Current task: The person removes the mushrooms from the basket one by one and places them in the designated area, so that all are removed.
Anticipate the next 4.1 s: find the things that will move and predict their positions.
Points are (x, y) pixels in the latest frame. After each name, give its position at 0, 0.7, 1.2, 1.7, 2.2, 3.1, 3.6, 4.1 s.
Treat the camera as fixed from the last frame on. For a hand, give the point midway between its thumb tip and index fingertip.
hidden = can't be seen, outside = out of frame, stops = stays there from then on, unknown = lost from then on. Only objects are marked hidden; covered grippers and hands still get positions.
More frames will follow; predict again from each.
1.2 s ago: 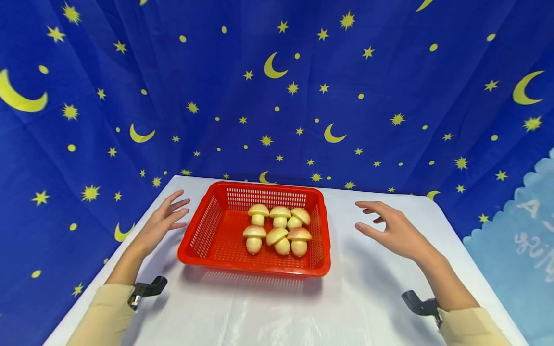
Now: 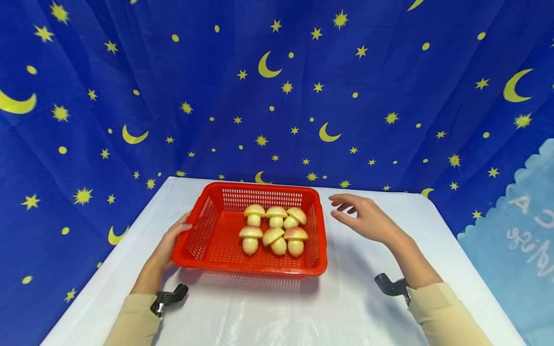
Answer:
right hand: (329, 208) (322, 206) (319, 204) (306, 202) (293, 201) (274, 199) (265, 199) (257, 202)

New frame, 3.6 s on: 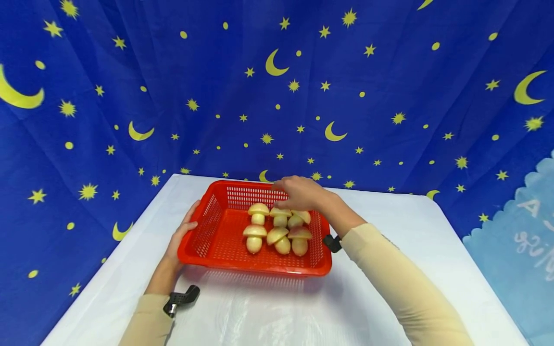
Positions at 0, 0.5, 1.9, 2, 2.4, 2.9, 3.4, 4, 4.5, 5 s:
right hand: (270, 198) (262, 201) (243, 209) (243, 208) (246, 212) (250, 211) (250, 211) (250, 206) (252, 205) (258, 200)

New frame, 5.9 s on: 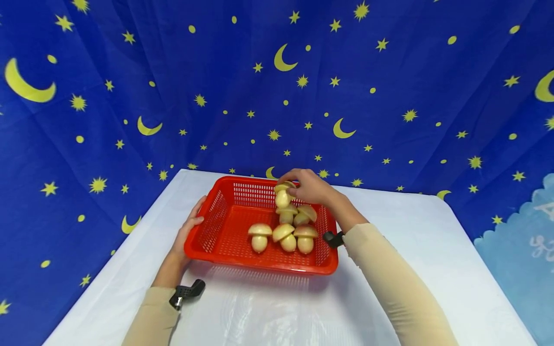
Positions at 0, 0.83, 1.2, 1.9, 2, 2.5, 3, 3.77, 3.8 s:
cream toy mushroom: (283, 194) (299, 191) (305, 190) (326, 187) (329, 188) (335, 189) (346, 191) (361, 199) (363, 199)
right hand: (281, 188) (298, 185) (305, 183) (326, 181) (329, 181) (334, 182) (344, 185) (359, 195) (360, 195)

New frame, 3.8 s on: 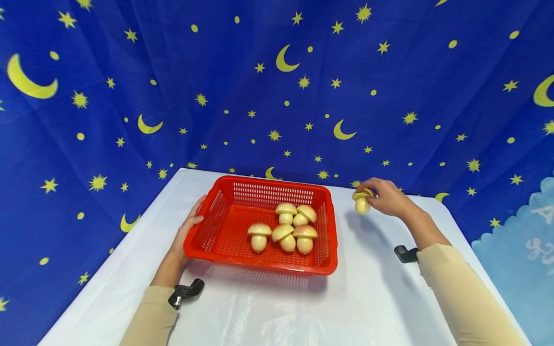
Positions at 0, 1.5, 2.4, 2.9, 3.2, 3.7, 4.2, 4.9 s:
cream toy mushroom: (363, 200) (380, 219) (377, 222) stops
right hand: (360, 196) (377, 215) (373, 215) (371, 216) (369, 213) (360, 207) (356, 204) (352, 202)

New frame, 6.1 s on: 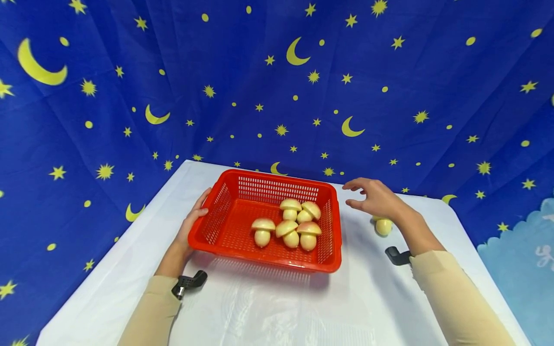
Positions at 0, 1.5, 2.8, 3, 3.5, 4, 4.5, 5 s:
right hand: (342, 197) (320, 204) (289, 212) (283, 214) (278, 220) (279, 222) (282, 216) (277, 210)

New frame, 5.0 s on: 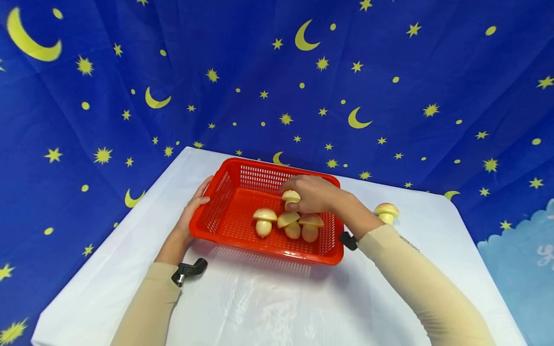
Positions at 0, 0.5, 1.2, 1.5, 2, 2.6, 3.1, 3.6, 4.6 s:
cream toy mushroom: (264, 221) (264, 221) (264, 221) (262, 222) (261, 217) (268, 207) (282, 201) (302, 194) (333, 193)
right hand: (281, 202) (266, 200) (257, 215) (258, 218) (257, 213) (263, 202) (277, 197) (297, 188) (330, 189)

